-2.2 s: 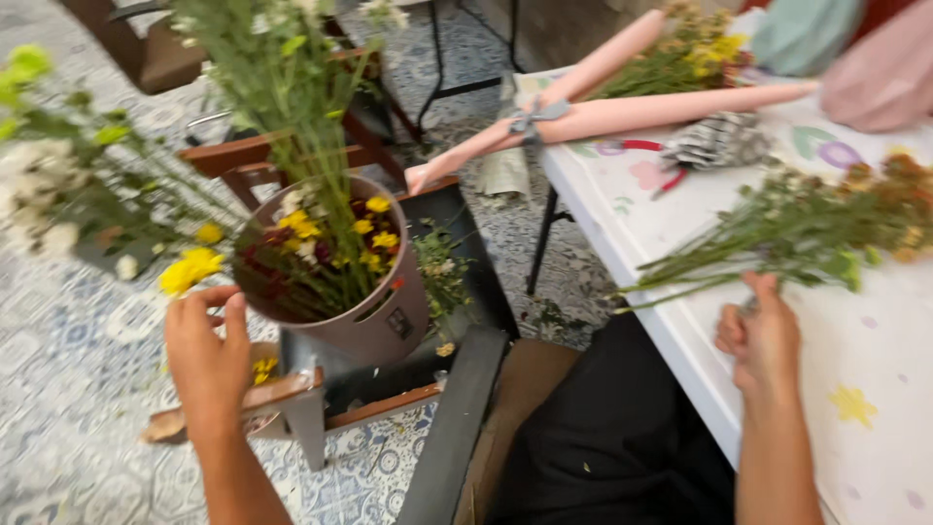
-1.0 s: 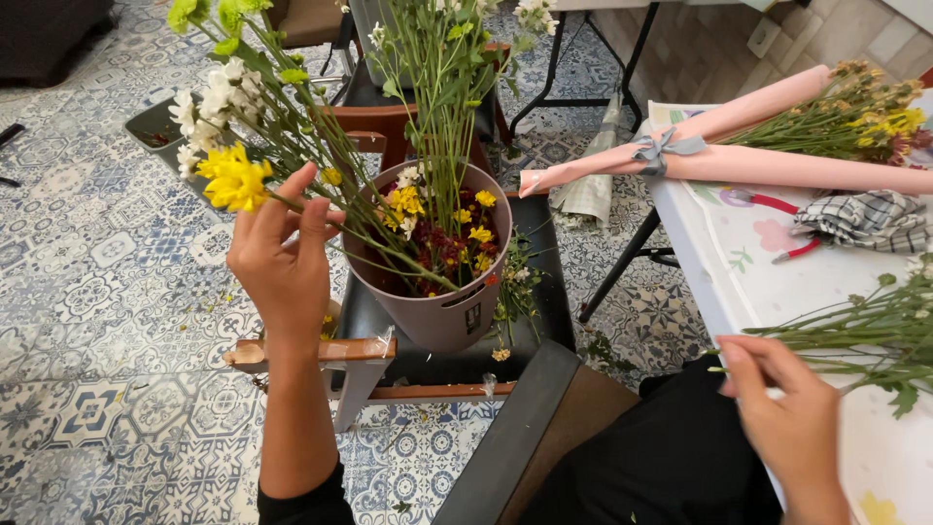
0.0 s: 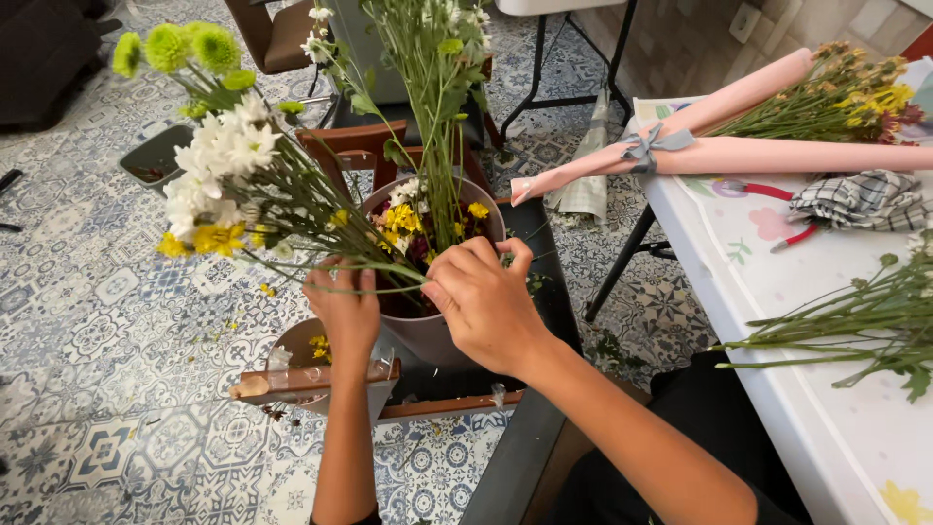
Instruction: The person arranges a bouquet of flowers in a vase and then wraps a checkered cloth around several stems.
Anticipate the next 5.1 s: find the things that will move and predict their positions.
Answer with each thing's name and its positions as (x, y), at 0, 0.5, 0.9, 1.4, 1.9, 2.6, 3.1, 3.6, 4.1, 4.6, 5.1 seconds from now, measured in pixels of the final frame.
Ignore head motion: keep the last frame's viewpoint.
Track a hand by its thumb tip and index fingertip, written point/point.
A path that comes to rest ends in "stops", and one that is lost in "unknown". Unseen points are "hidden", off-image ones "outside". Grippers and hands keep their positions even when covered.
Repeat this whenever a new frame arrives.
yellow chrysanthemum sprig: (289, 265) (217, 347) outside outside stops
black and white checkered cloth: (863, 200) (863, 200) (863, 200) (863, 200) (863, 200) outside outside outside outside outside outside
left hand: (366, 273)/(350, 260) (353, 259)/(277, 251) (530, 294)/(461, 246) (875, 372)/(880, 294) (913, 291)/(907, 247) outside outside outside outside outside/(930, 517) outside
right hand: (425, 282)/(442, 298) (426, 354)/(434, 358) outside/(891, 318) (892, 380)/(880, 415) outside outside outside outside outside outside outside

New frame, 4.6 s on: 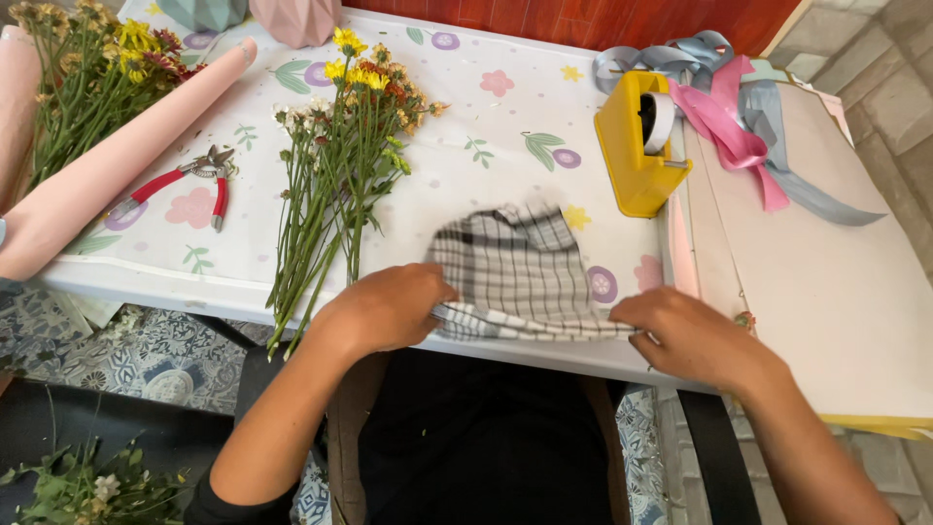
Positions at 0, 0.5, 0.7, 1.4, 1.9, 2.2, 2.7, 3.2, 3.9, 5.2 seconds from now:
yellow chrysanthemum sprig: (354, 141) (354, 141) (354, 141) (354, 141) (354, 141) (354, 141) (354, 141) (354, 141) (397, 92) (513, 142)
black and white checkered cloth: (518, 277) (531, 254) (502, 235) (536, 263) (538, 266) (540, 265) (534, 268) (512, 283) (539, 265) (516, 291)
left hand: (425, 308)/(431, 310) (453, 230)/(479, 198) (488, 308)/(487, 258) (428, 226)/(444, 200) (459, 292)/(486, 271) (465, 261)/(472, 237) (512, 270)/(532, 244) (481, 263)/(500, 256) (454, 211)/(449, 202) (533, 254)/(518, 213)
right hand: (641, 317)/(604, 319) (594, 224)/(598, 193) (528, 304)/(528, 254) (625, 233)/(596, 219) (580, 254)/(581, 241) (579, 249)/(587, 240) (581, 242)/(575, 202) (545, 257)/(536, 247) (578, 256)/(545, 238) (530, 252)/(515, 249)

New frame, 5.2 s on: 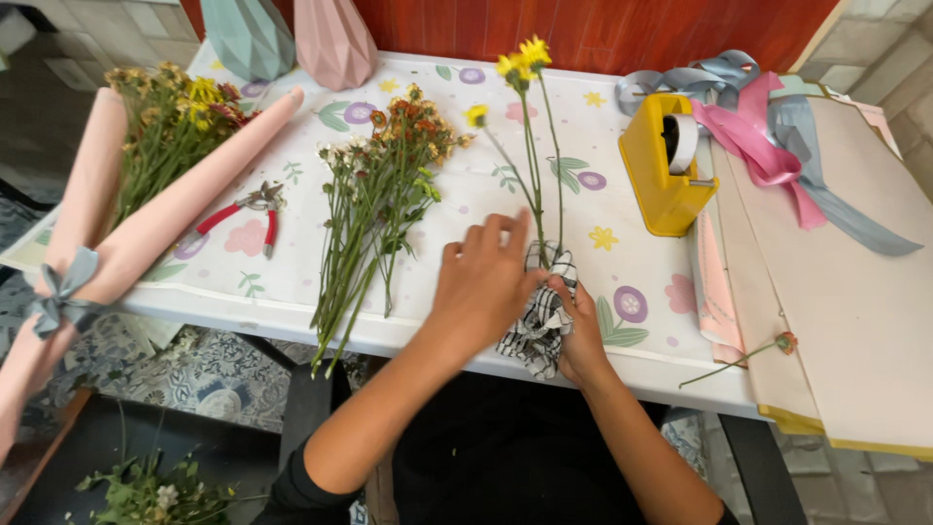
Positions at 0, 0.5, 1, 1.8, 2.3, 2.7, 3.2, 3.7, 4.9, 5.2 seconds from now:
yellow chrysanthemum sprig: (534, 168) (567, 110) (577, 122) (484, 121) (494, 142) (542, 124) (564, 156) (578, 149) stops
black and white checkered cloth: (542, 309) (537, 215) (535, 221) (523, 261) (560, 263) (542, 238) (585, 187) (567, 188) (493, 251) (495, 243)
rust-red flower stem: hidden hidden hidden (401, 145) (401, 145) (401, 145) (401, 145) (401, 145) (409, 96) (399, 102)
right hand: (553, 271)/(538, 269) (562, 176)/(569, 176) (566, 183)/(566, 181) (505, 208)/(504, 212) (549, 228)/(553, 232) (542, 205)/(547, 209) (619, 157)/(635, 158) (597, 162)/(591, 158) (483, 225)/(472, 233) (484, 224)/(475, 233)

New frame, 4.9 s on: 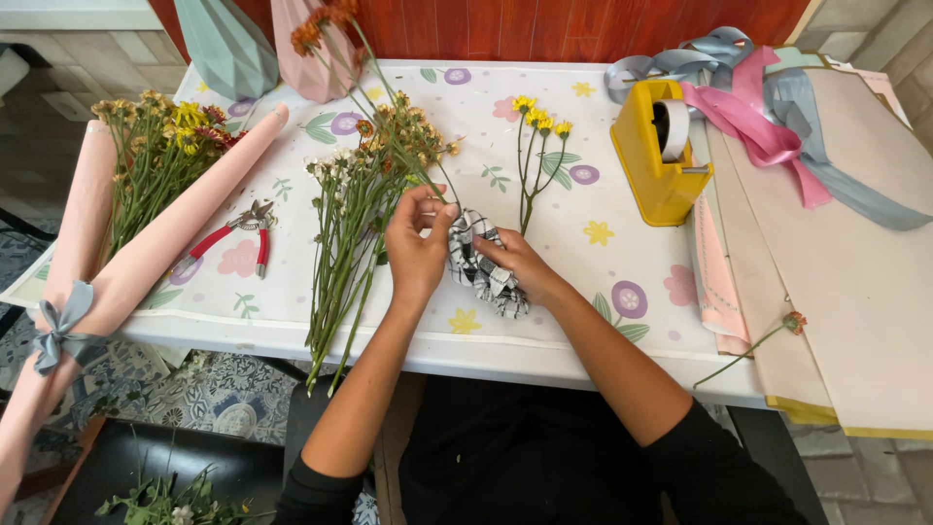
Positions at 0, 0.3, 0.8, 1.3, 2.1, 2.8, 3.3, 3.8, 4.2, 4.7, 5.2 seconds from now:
black and white checkered cloth: (484, 262) (486, 254) (475, 268) (490, 326) (540, 218) (485, 281) (481, 281) (476, 291) (480, 273) (600, 197) (591, 201)
rust-red flower stem: (382, 114) (371, 122) (347, 139) (510, 171) (529, 185) stops
wilted tan flower stem: hidden hidden hidden (401, 163) (380, 183) (372, 145) (358, 151) (330, 117) (297, 146) (461, 150) (510, 171)
left hand: (450, 207)/(441, 188) (450, 209)/(427, 193) (427, 207)/(439, 202) (476, 216)/(487, 224) (346, 264)/(329, 251) (451, 217)/(460, 227) (431, 213)/(440, 205) (400, 191)/(409, 172) (376, 187)/(393, 165) (460, 217)/(472, 204) (469, 233)/(455, 205)
right hand: (471, 236)/(462, 245) (472, 236)/(464, 244) (463, 248)/(454, 253) (460, 323)/(460, 314) (510, 268)/(496, 261) (477, 261)/(472, 256) (457, 260)/(450, 274) (461, 279)/(461, 289) (470, 254)/(474, 256) (621, 193)/(601, 197) (626, 169)/(595, 189)

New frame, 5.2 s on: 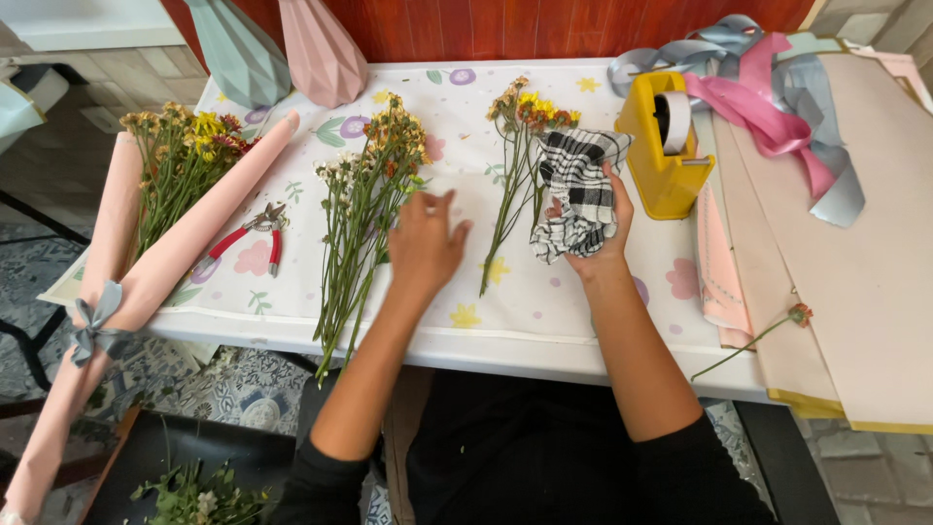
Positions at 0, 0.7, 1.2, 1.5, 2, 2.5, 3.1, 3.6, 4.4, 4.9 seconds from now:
black and white checkered cloth: (579, 190) (554, 197) (482, 275) (481, 290) (479, 281) (481, 278) (475, 280) (470, 281) (480, 237) (484, 248)
branched pale yellow flower stem: (382, 168) (311, 131) (388, 138) (368, 139) (360, 134) (423, 136) (360, 132) (382, 125) (315, 114) (380, 120)
left hand: (463, 225)/(449, 199) (330, 208)/(345, 201) (453, 224)/(459, 216) (426, 215)/(440, 210) (439, 226)/(454, 216) (452, 239)/(468, 218) (433, 221)/(443, 221) (431, 218)/(449, 223) (415, 195)/(439, 189) (440, 197)/(439, 222)
right hand: (612, 157)/(582, 178) (577, 166)/(555, 173) (445, 267)/(451, 252) (463, 281)/(453, 262) (450, 265)/(456, 259) (459, 255)/(455, 253) (441, 274)/(452, 254) (446, 281)/(447, 260) (485, 224)/(479, 226) (478, 226)/(479, 215)

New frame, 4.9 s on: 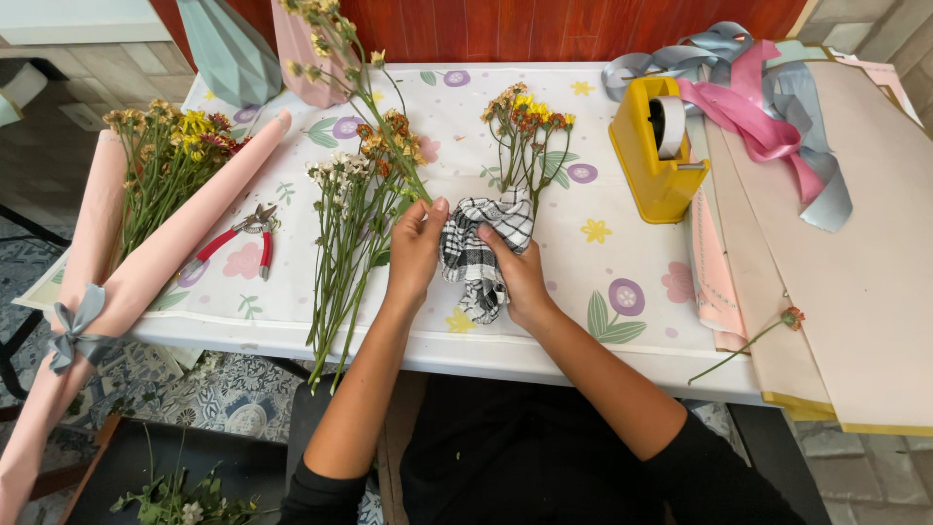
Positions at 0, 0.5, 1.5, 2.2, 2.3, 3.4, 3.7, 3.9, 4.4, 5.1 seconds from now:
black and white checkered cloth: (484, 251) (489, 248) (502, 240) (512, 233) (513, 234) (468, 281) (467, 285) (470, 282) (460, 302) (496, 261)
branched pale yellow flower stem: (379, 120) (390, 111) (440, 126) (512, 159) stops
golden-orange flower stem: hidden hidden (379, 184) (379, 184) (376, 187) (362, 126) (370, 131) (395, 126) (450, 140) (542, 175)
left hand: (438, 199)/(438, 224) (439, 203)/(445, 221) (447, 203)/(465, 206) (391, 258)/(377, 246) (374, 274)/(346, 269) (428, 216)/(428, 197) (428, 222)/(441, 211) (441, 226)/(455, 212) (436, 215)/(439, 204) (353, 246)/(318, 230)
right hand: (478, 229)/(479, 217) (478, 219)/(482, 214) (499, 222)/(502, 209) (521, 225)/(538, 192) (519, 225)/(538, 189) (432, 271)/(456, 262) (431, 265)/(459, 258) (443, 265)/(465, 260) (424, 308)/(436, 286) (498, 257)/(506, 244)

